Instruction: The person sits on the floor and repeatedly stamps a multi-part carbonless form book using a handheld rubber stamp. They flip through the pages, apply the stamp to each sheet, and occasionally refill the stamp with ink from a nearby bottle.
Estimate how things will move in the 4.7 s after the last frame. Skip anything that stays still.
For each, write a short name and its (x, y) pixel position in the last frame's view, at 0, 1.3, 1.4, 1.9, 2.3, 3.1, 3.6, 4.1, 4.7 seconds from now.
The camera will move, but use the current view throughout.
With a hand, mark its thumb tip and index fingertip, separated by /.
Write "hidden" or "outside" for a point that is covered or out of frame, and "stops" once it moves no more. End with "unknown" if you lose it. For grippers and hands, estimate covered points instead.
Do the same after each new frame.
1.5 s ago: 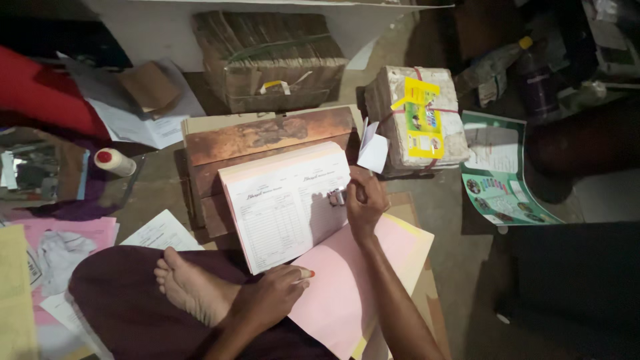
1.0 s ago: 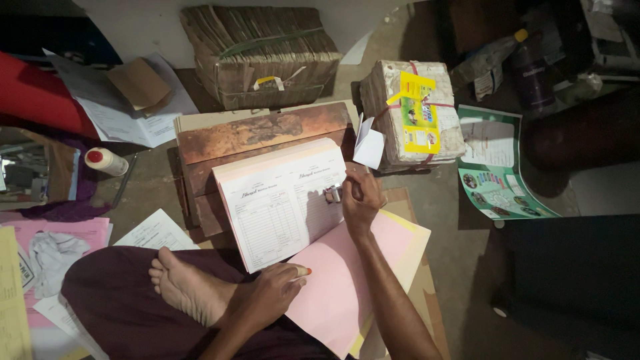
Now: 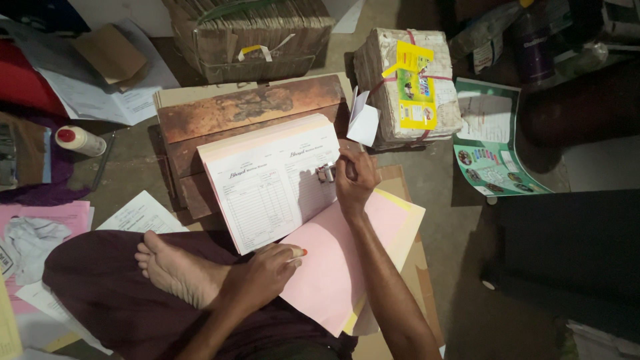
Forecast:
metal numbering stamp with brown knob: (329, 173) (329, 174) (329, 174) (330, 175) (330, 174) (330, 174) (330, 174) (368, 156) (358, 152)
left hand: (297, 262)/(299, 255) (302, 275)/(304, 268) (313, 283)/(317, 274) (259, 193)/(258, 180) (256, 192)/(255, 179) (255, 193)/(254, 183) (255, 195)/(256, 185) (230, 183)/(224, 168) (314, 264)/(315, 255)
right hand: (342, 157)/(343, 151) (343, 159)/(343, 153) (342, 158)/(342, 153) (343, 160)/(344, 153) (343, 159)/(344, 153) (342, 159)/(343, 153) (342, 159)/(343, 150) (388, 132)/(396, 121) (379, 130)/(383, 117)

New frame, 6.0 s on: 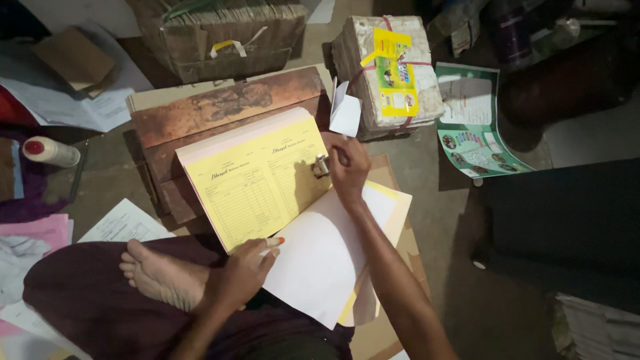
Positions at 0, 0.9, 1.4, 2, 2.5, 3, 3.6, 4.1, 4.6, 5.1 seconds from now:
metal numbering stamp with brown knob: (324, 165) (325, 167) (336, 131) (310, 146) (329, 168) (326, 168) (330, 134) (308, 146) (331, 156) (310, 145)
left hand: (276, 249)/(280, 240) (272, 247)/(275, 237) (273, 247)/(279, 241) (277, 242)/(278, 234) (254, 227)/(253, 224) (265, 233)/(268, 225) (286, 257)/(281, 251) (276, 236)/(277, 230) (215, 189)/(207, 183) (268, 235)/(270, 228)
right hand: (334, 146)/(335, 142) (337, 152)/(337, 147) (361, 110)/(361, 102) (315, 124)/(314, 116) (340, 146)/(341, 137) (338, 150)/(338, 141) (354, 112)/(355, 102) (314, 122)/(315, 115) (347, 125)/(345, 119) (316, 119)/(314, 113)

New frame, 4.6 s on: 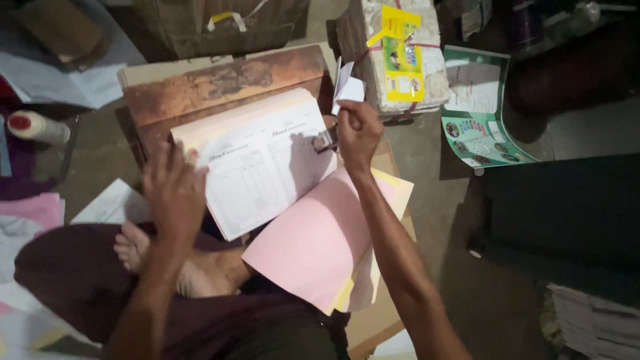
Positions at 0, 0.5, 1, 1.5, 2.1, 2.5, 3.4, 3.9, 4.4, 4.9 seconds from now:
metal numbering stamp with brown knob: (326, 141) (303, 129) (316, 138) (320, 156) (309, 133) (303, 130) (277, 143) stops
folded white printed form: (348, 88) (348, 88) (348, 88) (348, 88) (348, 88) (348, 88) (348, 88) (351, 79) (324, 133) (293, 150)
left hand: (207, 175)/(198, 169) (262, 222)/(264, 215) (272, 233)/(274, 226) (253, 219)/(256, 213) (278, 235)/(277, 228) (275, 229)/(274, 221) (269, 234)/(270, 225) (262, 234)/(259, 232) (287, 207)/(290, 186) (258, 173)/(271, 165)
right hand: (343, 109)/(342, 102) (311, 103)/(309, 96) (335, 115)/(333, 106) (337, 130)/(339, 120) (319, 102)/(318, 92) (312, 109)/(313, 102) (284, 127)/(286, 113) (350, 97)/(349, 91) (343, 164)/(343, 151) (308, 191)/(307, 172)

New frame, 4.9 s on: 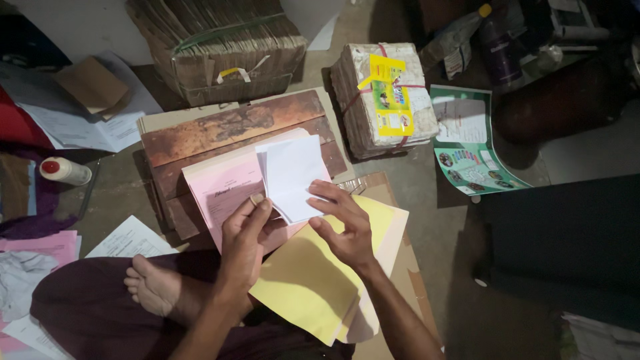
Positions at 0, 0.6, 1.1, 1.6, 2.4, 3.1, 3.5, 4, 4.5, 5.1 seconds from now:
folded white printed form: (295, 178) (295, 194) (310, 217) (293, 219) (308, 210) (301, 213) (301, 212) (294, 205) (283, 222) (281, 226)
left hand: (266, 202)/(278, 195) (270, 220)/(274, 207) (267, 203)/(262, 179) (280, 213)/(270, 206) (290, 243)/(289, 231) (290, 250)/(290, 225) (295, 249)/(289, 228) (207, 213)/(216, 225) (188, 207)/(193, 207) (189, 202)/(197, 202)
right hand: (311, 218)/(310, 201) (360, 191)/(353, 185) (350, 179)/(347, 175) (306, 227)/(314, 201) (289, 250)/(303, 203) (282, 264)/(296, 217) (284, 259)/(293, 214) (363, 201)/(357, 192) (360, 191)/(352, 181) (362, 191)/(352, 183)

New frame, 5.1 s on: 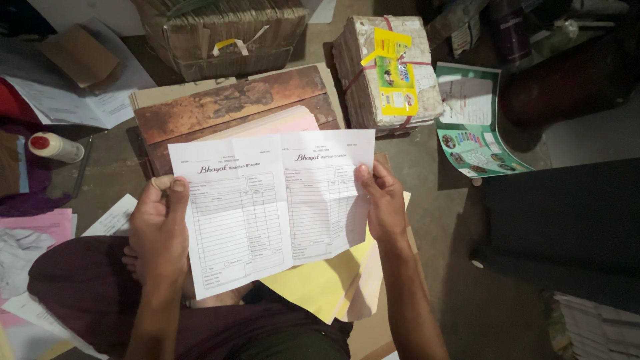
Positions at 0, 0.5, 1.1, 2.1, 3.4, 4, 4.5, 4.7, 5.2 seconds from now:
metal numbering stamp with brown knob: (281, 151) (281, 151) (281, 151) (281, 151) (281, 151) (321, 125) (317, 158) (320, 129) (308, 143)
multi-part carbonless form book: (308, 277) (308, 277) (308, 277) (308, 277) (308, 277) (278, 198) stops
folded white printed form: (278, 204) (282, 200) (249, 217) (257, 235) (355, 110) stops
left hand: (182, 179)/(191, 180) (209, 193)/(216, 180) (206, 204)/(211, 189) (224, 213)/(246, 205) (235, 217)/(237, 205) (229, 192)/(224, 192) (271, 233)/(269, 227) (276, 238)/(278, 231) (276, 237)/(279, 230)
right hand: (362, 169)/(352, 161) (359, 172)/(351, 164) (282, 213)/(307, 179) (298, 216)/(292, 214) (315, 132)/(315, 116) (332, 110)/(333, 94) (321, 132)/(324, 127) (338, 114)/(338, 98) (313, 124)/(311, 112)

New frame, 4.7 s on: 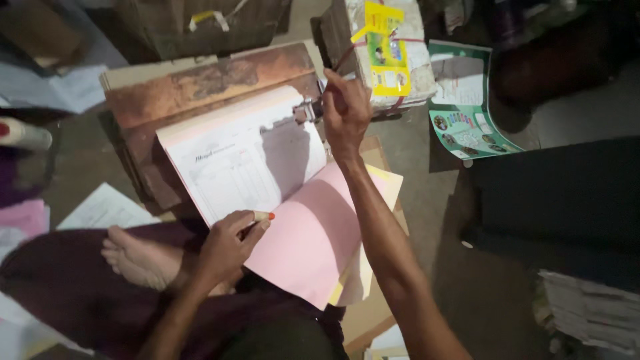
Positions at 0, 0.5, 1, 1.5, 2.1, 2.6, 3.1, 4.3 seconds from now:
metal numbering stamp with brown knob: (309, 111) (296, 127) (310, 142) (305, 120) (301, 103) (212, 153) (210, 156) (228, 164)
small red stamp ink pad: hidden hidden hidden hidden hidden hidden (233, 151) (288, 224)
left hand: (265, 226)/(266, 219) (264, 225)/(268, 217) (236, 215)/(239, 208) (282, 238)/(279, 234) (266, 220)/(265, 212) (211, 133)/(200, 115) (181, 148)/(188, 127) (12, 138)/outside
right hand: (328, 95)/(328, 78) (301, 106)/(299, 93) (322, 121)/(323, 109) (318, 92)/(317, 85) (326, 79)/(326, 65) (223, 152)/(218, 138) (240, 149)/(242, 147) (291, 228)/(286, 229)

